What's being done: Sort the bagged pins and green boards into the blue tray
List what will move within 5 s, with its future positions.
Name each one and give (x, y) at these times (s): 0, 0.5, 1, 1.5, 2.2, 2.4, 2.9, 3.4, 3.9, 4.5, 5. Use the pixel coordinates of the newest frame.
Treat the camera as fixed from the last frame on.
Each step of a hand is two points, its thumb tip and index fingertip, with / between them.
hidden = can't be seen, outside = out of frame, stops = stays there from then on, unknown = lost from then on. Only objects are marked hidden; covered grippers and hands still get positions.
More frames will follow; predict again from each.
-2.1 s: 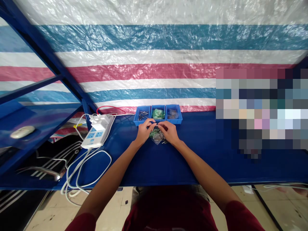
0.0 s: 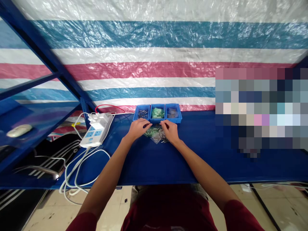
bagged green circuit board: hidden (151, 129) (151, 122) (157, 123) (157, 121) (157, 121) (157, 121) (156, 123) (158, 123) (156, 121) (155, 117)
left hand: (151, 124)/(150, 126) (154, 131)/(153, 127) (151, 121)/(150, 122) (157, 124)/(155, 123) (156, 122)/(155, 123) (157, 123)/(154, 121) (153, 120)/(155, 123) (155, 122)/(154, 126) (156, 123)/(154, 123) (151, 119)/(153, 120) (154, 116)/(152, 114)
right hand: (161, 122)/(159, 126) (161, 122)/(159, 127) (160, 123)/(158, 123) (160, 123)/(164, 128) (161, 122)/(161, 125) (160, 123)/(162, 128) (161, 123)/(160, 124) (162, 125)/(158, 118) (161, 122)/(163, 130) (162, 122)/(160, 123) (164, 120)/(162, 126)

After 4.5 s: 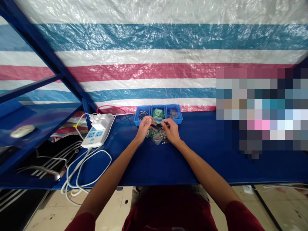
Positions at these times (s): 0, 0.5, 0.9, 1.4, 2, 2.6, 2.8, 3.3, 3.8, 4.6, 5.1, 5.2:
bagged green circuit board: (157, 121) (156, 117) (159, 112) stops
left hand: (152, 119)/(154, 121) (155, 117)/(153, 115) (160, 115)/(159, 113) (157, 123)/(158, 125) (158, 130)/(159, 130) (158, 127)/(157, 128) (158, 125)/(157, 127) (157, 124)/(157, 126) (154, 120)/(151, 123) (158, 124)/(155, 123) (158, 124)/(157, 124) (158, 125)/(157, 127)
right hand: (162, 123)/(161, 124) (165, 121)/(163, 127) (166, 120)/(164, 127) (161, 130)/(163, 128) (163, 128)/(163, 130) (162, 122)/(162, 128) (162, 122)/(161, 129) (161, 123)/(161, 129) (164, 121)/(164, 130) (159, 126)/(158, 128) (162, 124)/(160, 127) (162, 123)/(161, 128)

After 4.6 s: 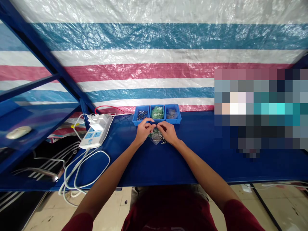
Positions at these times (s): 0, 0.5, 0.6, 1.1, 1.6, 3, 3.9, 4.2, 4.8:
right hand: (157, 126)/(156, 128) (161, 124)/(159, 127) (161, 123)/(159, 128) (159, 124)/(159, 129) (163, 121)/(163, 129) (161, 123)/(160, 127) (161, 123)/(161, 128) (162, 122)/(159, 124) (156, 127)/(156, 130)

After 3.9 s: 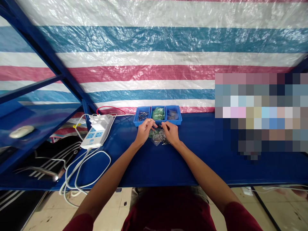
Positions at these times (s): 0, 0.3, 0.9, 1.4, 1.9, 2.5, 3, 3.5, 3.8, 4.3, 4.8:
small bagged metal pin: (158, 124) (158, 123) (156, 126) (157, 124) (154, 124) (140, 114) hidden hidden hidden hidden hidden
left hand: (153, 122)/(156, 123) (155, 124)/(156, 121) (155, 124)/(155, 122) (156, 124)/(156, 125) (155, 123)/(153, 126) (136, 117)/(139, 114) (156, 128)/(155, 125) (157, 135)/(158, 129) (156, 135)/(157, 127) (156, 135)/(157, 127) (157, 130)/(157, 121)
right hand: (162, 124)/(161, 129) (163, 123)/(160, 125) (157, 128)/(157, 131) (159, 126)/(161, 134) (161, 124)/(162, 133) stops

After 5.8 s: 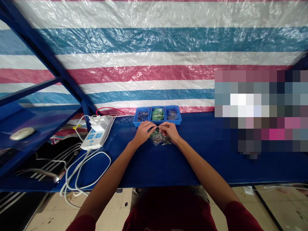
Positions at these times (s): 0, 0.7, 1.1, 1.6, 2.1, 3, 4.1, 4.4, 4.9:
bagged green circuit board: hidden hidden hidden hidden hidden hidden (146, 134) (147, 134) (150, 122)
left hand: (156, 127)/(156, 128) (155, 125)/(152, 132) (156, 125)/(156, 126) (156, 127)/(156, 128) (153, 125)/(156, 124) (155, 126)/(155, 124) (148, 122)/(148, 120) (151, 140)/(150, 130) (151, 122)/(151, 121)

